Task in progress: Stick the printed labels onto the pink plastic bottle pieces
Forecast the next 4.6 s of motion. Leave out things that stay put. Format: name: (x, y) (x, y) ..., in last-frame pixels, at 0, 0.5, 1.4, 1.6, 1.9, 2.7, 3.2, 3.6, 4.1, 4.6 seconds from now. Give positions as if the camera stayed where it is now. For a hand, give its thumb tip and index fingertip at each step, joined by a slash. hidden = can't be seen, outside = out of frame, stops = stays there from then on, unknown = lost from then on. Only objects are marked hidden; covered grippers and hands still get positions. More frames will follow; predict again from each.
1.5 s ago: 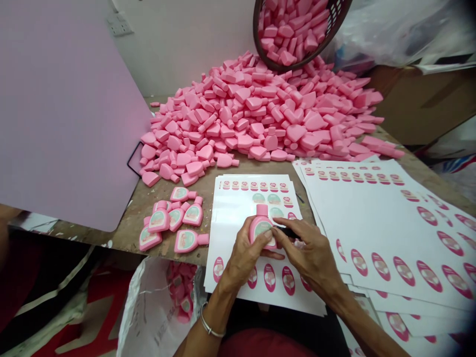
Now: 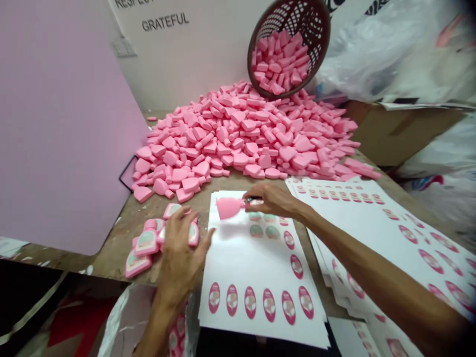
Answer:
black tweezers: (254, 200) (294, 237) (272, 226) (271, 228) (272, 231) (289, 228) (276, 242) (273, 241) stops
pink plastic bottle: (230, 207) (241, 263) (249, 240) stops
round pale green label: (272, 233) (272, 233) (272, 233) (272, 233) (272, 233) (267, 225) (250, 243) stops
left hand: (211, 230)/(204, 212) (259, 252)/(260, 252) (257, 228)/(254, 226) (256, 227)/(254, 226) (255, 227)/(254, 226) (241, 223)/(250, 226) (232, 225)/(253, 225) (229, 225)/(251, 224) stops
right hand: (245, 209)/(241, 203) (290, 232)/(288, 236) (271, 226)/(270, 229) (271, 226)/(271, 232) (267, 229)/(270, 231) (274, 223)/(276, 224) (261, 239)/(256, 233) (259, 239)/(254, 233) stops

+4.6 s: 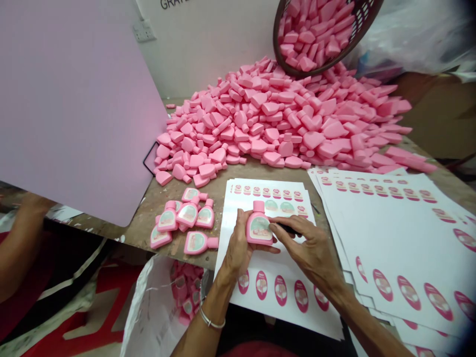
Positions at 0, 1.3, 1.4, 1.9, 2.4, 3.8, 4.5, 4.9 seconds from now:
black tweezers: (286, 229) (288, 164) (279, 155) (288, 204) (322, 229) (311, 223) (317, 230) (315, 230)
pink plastic bottle: (260, 227) (180, 225) (182, 222) (207, 225) stops
pink plastic bottle: hidden hidden hidden (272, 197) (249, 232) (285, 225) stops
round pale green label: (260, 228) (185, 226) (186, 222) (206, 226) stops
left hand: (243, 209)/(266, 210) (178, 216)/(181, 214) (178, 212)/(178, 210) (246, 218)/(244, 211) (260, 223)/(258, 223) (289, 215)/(289, 219) (265, 207)/(288, 214) (264, 208)/(288, 213)
right hand: (272, 226)/(269, 221) (280, 164)/(283, 164) (272, 156)/(278, 155) (269, 204)/(274, 200) (314, 224)/(312, 225) (302, 222)/(307, 223) (299, 223)/(292, 219) (295, 223)/(290, 220)

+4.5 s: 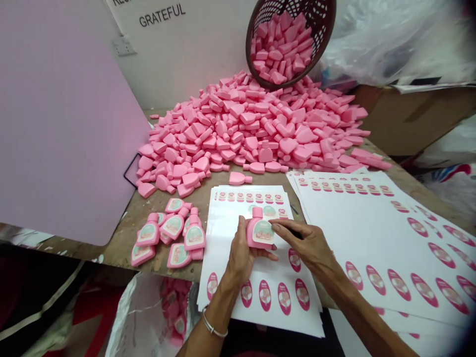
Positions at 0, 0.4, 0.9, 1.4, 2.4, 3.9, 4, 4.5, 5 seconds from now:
black tweezers: (290, 231) (288, 232) (287, 231) (293, 212) (271, 182) (267, 205) (266, 207) (268, 207) (271, 218)
pink plastic bottle: (260, 232) (259, 231) (258, 231) (254, 236) hidden (205, 226) stops
pink plastic bottle: (239, 178) (239, 178) (239, 178) (239, 178) (248, 184) (242, 214) (242, 215) (240, 214) (244, 221)
round pale green label: (254, 209) (254, 209) (254, 209) (254, 209) (254, 209) (254, 209) (254, 209) (252, 208) (246, 220)
left hand: (243, 214)/(265, 218) (241, 214)/(265, 217) (240, 213)/(265, 217) (269, 242)/(267, 230) (213, 210)/(212, 204) (249, 205)/(247, 206) (248, 205)/(246, 205) (246, 204)/(246, 205) (227, 205)/(248, 205)
right hand: (274, 226)/(269, 222) (270, 227)/(267, 223) (270, 226)/(266, 222) (269, 224)/(277, 199) (259, 188)/(260, 186) (266, 205)/(267, 209) (264, 205)/(265, 209) (260, 205)/(267, 208) (253, 214)/(250, 212)

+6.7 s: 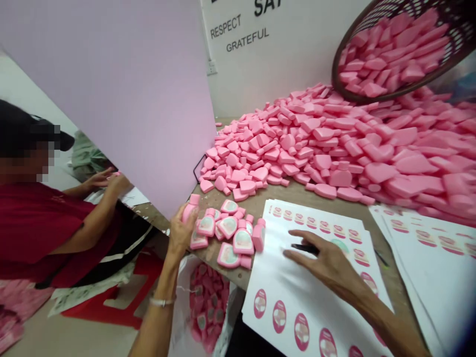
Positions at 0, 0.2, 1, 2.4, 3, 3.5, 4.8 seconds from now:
black tweezers: (304, 248) (268, 235) (213, 271) (359, 288) (369, 244) (355, 246) (357, 246)
pink plastic bottle: (227, 226) (227, 226) (192, 267) hidden hidden hidden hidden
pink plastic bottle: (243, 240) (243, 240) (211, 281) hidden hidden hidden hidden
pink plastic bottle: (190, 210) (203, 202) hidden hidden hidden hidden hidden
pink plastic bottle: hidden hidden hidden hidden (338, 245) (331, 240) (330, 240)
bunch of labelled pink bottles: (224, 233) (224, 233) (189, 299) hidden hidden hidden hidden
round pale green label: (243, 240) (243, 240) (212, 281) hidden hidden hidden hidden
left hand: (203, 211)/(202, 206) (208, 200)/(210, 197) (172, 260)/(191, 259) (250, 187)/(249, 183) (351, 237)/(342, 242) (341, 233)/(336, 236) (337, 231)/(335, 235)
right hand: (290, 249)/(292, 231) (260, 259)/(265, 217) (208, 289)/(214, 248) (344, 277)/(341, 269) (366, 243)/(364, 244) (354, 243)/(354, 248) (348, 242)/(354, 246)

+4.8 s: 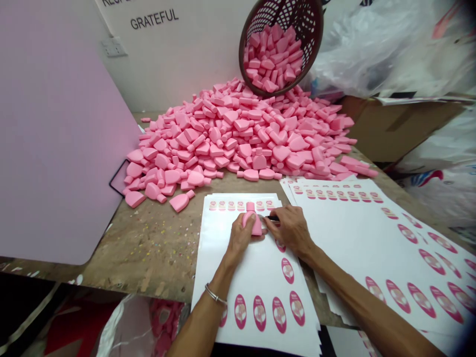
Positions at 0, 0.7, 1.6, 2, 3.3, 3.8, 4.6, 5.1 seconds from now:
black tweezers: (272, 218) (281, 231) (270, 228) (277, 212) (292, 265) (302, 260) (280, 250) (390, 250)
pink plastic bottle: (252, 222) (250, 230) (244, 229) (238, 238) (156, 259) stops
pink plastic bottle: (181, 201) (181, 201) (181, 201) (181, 201) (214, 274) (215, 274) (216, 277) (214, 274)
white sheet of printed labels: (251, 267) (251, 267) (251, 267) (251, 267) (251, 267) (251, 265) (243, 263) (323, 260)
round pale green label: (262, 221) (253, 229) (247, 228) (240, 237) (154, 260) stops
left hand: (255, 213)/(257, 215) (236, 214)/(260, 221) (241, 218)/(255, 220) (254, 246)/(253, 231) (220, 267)/(221, 271) (225, 270)/(223, 270) (228, 273)/(225, 271) (223, 270)/(222, 268)
right hand: (266, 217)/(271, 219) (263, 227)/(259, 222) (256, 226)/(252, 221) (252, 224)/(261, 202) (280, 262)/(291, 253) (289, 256)/(290, 260) (287, 255)/(281, 241) (373, 246)/(363, 243)

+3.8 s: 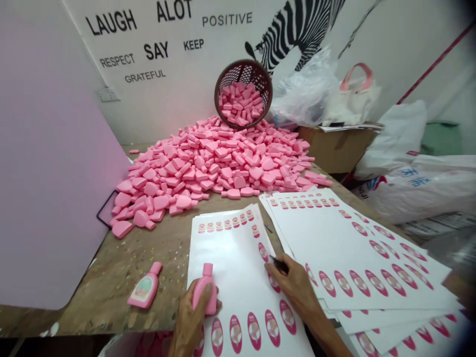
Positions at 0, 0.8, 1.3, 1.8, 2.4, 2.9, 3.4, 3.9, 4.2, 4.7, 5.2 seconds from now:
black tweezers: (279, 264) (262, 258) (338, 243) (327, 230) (260, 268) (264, 269) (263, 269) (264, 269) (266, 271) (261, 270) (261, 262)
pink plastic bottle: (205, 294) (206, 296) (204, 293) (212, 281) (242, 289) stops
white sheet of printed labels: (238, 278) (231, 278) (297, 261) (324, 241) stops
left hand: (212, 282)/(212, 286) (215, 285)/(213, 287) (210, 282)/(211, 283) (218, 274)/(219, 276) (244, 277)/(246, 276) (241, 276)/(245, 274) stops
right hand: (268, 262)/(270, 266) (267, 262)/(261, 250) (327, 241)/(322, 241) (325, 230)/(319, 232) (261, 268)/(261, 270) (259, 268)/(262, 272) (259, 266)/(260, 269) (258, 268)/(260, 271) (259, 269)/(259, 270) (255, 270)/(259, 271) (259, 264)/(260, 264)

